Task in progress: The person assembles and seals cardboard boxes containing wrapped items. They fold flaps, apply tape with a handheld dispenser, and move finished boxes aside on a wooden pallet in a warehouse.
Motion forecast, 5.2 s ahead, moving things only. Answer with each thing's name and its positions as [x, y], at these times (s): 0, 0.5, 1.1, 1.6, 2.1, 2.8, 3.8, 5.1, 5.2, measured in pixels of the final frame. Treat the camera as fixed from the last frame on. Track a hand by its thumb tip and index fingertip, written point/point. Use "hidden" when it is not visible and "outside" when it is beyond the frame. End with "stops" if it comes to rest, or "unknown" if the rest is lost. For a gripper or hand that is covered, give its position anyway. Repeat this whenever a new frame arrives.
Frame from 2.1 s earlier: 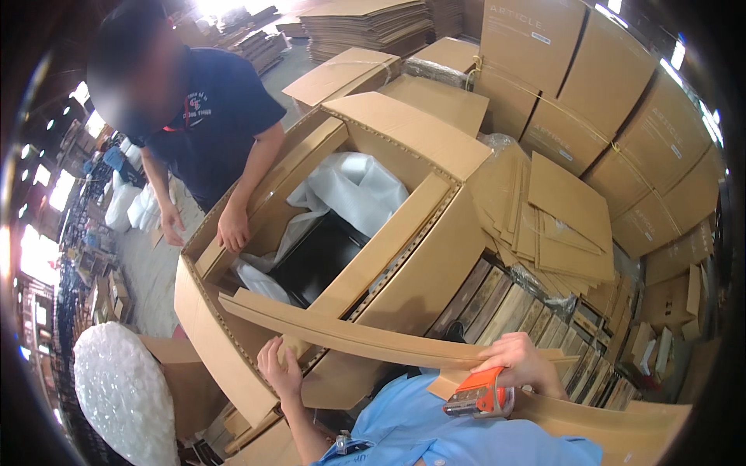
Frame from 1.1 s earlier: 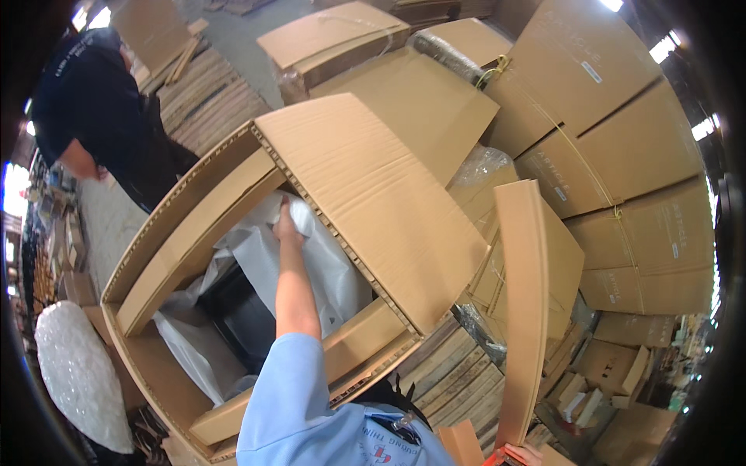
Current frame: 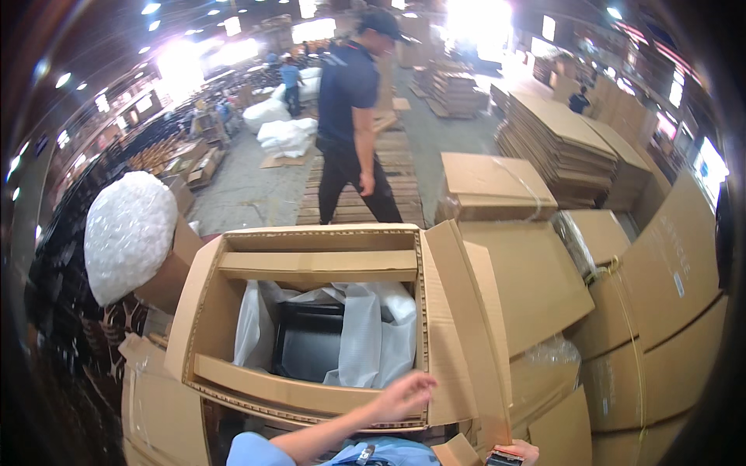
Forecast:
orange tape dispenser: [505, 459] [520, 430] [451, 414] [455, 370] [443, 373] [431, 375] [444, 381] [453, 396] [448, 394]
long cardboard edge protector: [469, 326] [462, 294] [426, 270] [440, 285] [430, 319] [417, 326] [418, 328] stops
short cardboard edge protector: hidden hidden hidden [328, 433] [252, 351] [240, 336] [194, 321] [200, 319] [197, 315]
left hand: [430, 396]/[433, 384] outside/[477, 445] outside/[435, 461] [325, 458]/[349, 424] [286, 372]/[292, 367] [262, 365]/[259, 339] [231, 316]/[228, 293] [211, 314]/[200, 285] [208, 308]/[196, 279]
right hand: [504, 444]/[505, 449] [525, 406]/[513, 412] [470, 396]/[446, 387] [442, 370]/[444, 370] [438, 376]/[437, 377] [424, 377]/[423, 378] [429, 379]/[440, 379] [436, 398]/[448, 394] [432, 393]/[444, 391]

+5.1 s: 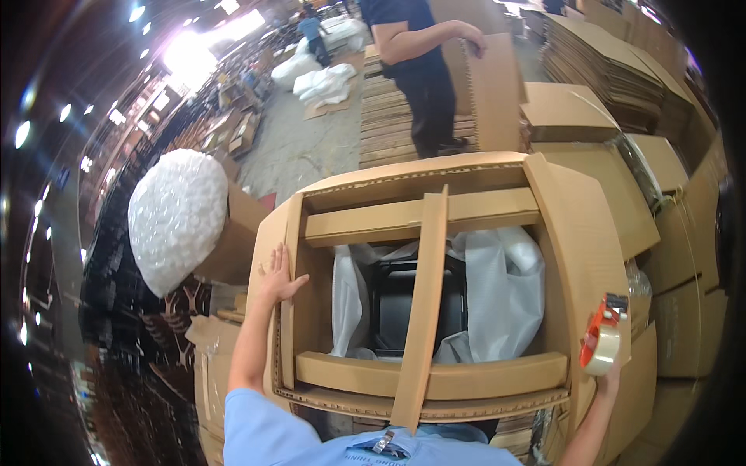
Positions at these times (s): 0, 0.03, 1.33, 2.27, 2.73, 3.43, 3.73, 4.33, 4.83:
orange tape dispenser: [603, 336] [600, 334] [602, 353] [667, 371] [661, 398] [620, 452] [620, 458] [630, 429] [618, 446]
long cardboard edge protector: [569, 268] [566, 265] [575, 284] [664, 304] [672, 286] [661, 334] [649, 343] [636, 288] [648, 313]
short cardboard edge protector: [288, 285] [284, 282] [303, 345] stops
short cardboard edge protector: [425, 305] [425, 305] [424, 309] [530, 292] [564, 304] [567, 297] [563, 315] [575, 305] [577, 303]
large open cardboard box: [425, 297] [425, 297] [425, 297] [425, 297] [425, 297] [443, 288] [436, 306] [447, 298] [461, 293]
left hand: [299, 276]/[279, 243] [295, 270]/[274, 236] [438, 290]/[427, 280] [534, 251]/[522, 261] [575, 297]/[593, 279] [576, 309]/[585, 305] [580, 308]/[581, 307] [581, 313]/[590, 307] [583, 313]/[595, 303]
right hand: [588, 340]/[597, 334] [586, 335]/[594, 331] [596, 354]/[595, 348] [667, 363]/[665, 365] [675, 383]/[670, 375] [642, 441]/[634, 432] [636, 449]/[629, 440] [630, 414]/[629, 406] [616, 434]/[621, 425]

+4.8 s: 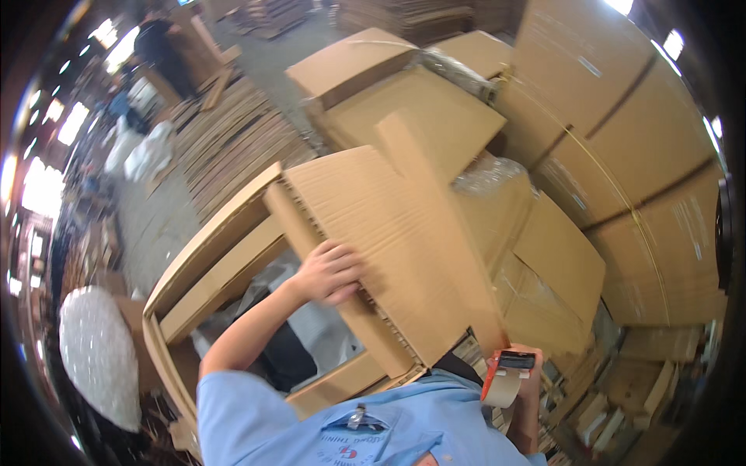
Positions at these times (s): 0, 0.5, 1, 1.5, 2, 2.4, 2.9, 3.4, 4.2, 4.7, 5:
orange tape dispenser: [506, 377] [469, 375] [497, 378] [518, 396] [528, 387] [533, 386] [556, 374] [566, 355] [497, 332] [492, 357] [493, 359]
long cardboard edge protector: [450, 233] [410, 265] [409, 292] [435, 264] [474, 253] [483, 246] [505, 239] [475, 213] [387, 281] [389, 276] [397, 264]
short cardboard edge protector: [167, 367] [167, 367] [167, 367] [167, 367] [167, 367] [167, 367] [167, 367] [167, 367] [203, 446] [209, 427] [204, 423]
short cardboard edge protector: [338, 282] [335, 292] [338, 305] [358, 301] [360, 299] [369, 293] [384, 309] [368, 307] [367, 348] stops
large open cardboard box: [297, 303] [320, 272] [285, 335] [302, 338] stops
left hand: [350, 287]/[361, 268] [348, 258]/[344, 257] [351, 276]/[344, 273] [368, 272]/[363, 268] [371, 242]/[365, 220] [340, 220]/[318, 208] [345, 219]/[317, 222] [346, 253]/[321, 253] [245, 460]/[226, 457] [242, 453]/[231, 452] [255, 454]/[234, 451]
right hand: [492, 368]/[495, 355] [476, 367]/[480, 359] [490, 372]/[487, 360] [504, 389]/[502, 378] [539, 367]/[524, 367] [540, 372]/[526, 370] [544, 346]/[535, 343] [563, 336]/[554, 333] [476, 342]/[479, 332] [468, 353]/[473, 345] [476, 355]/[479, 346]

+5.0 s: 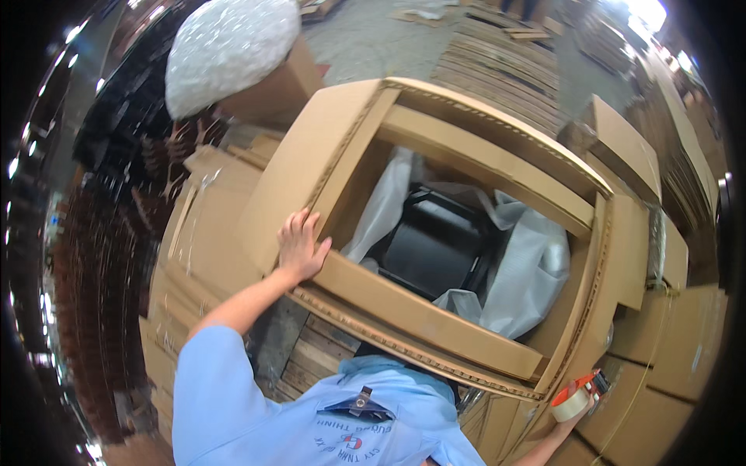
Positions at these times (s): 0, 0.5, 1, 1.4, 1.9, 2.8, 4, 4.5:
orange tape dispenser: [578, 395] [553, 381] [482, 362] [472, 338] [487, 327] [593, 421] [509, 363] [536, 386]
long cardboard edge protector: [620, 285] [595, 286] [459, 279] [490, 321] [504, 319] [504, 277] [454, 347] [418, 337]
short cardboard edge protector: [347, 163] [349, 181] stops
left hand: [326, 242]/[316, 215] [377, 294]/[422, 266] unknown
right hand: [578, 382]/[580, 379] [556, 378]/[559, 371] [503, 352]/[503, 346] [486, 328]/[489, 321] [496, 326]/[507, 321] [601, 413]/[605, 399] [516, 357]/[523, 361] [552, 383]/[547, 365]

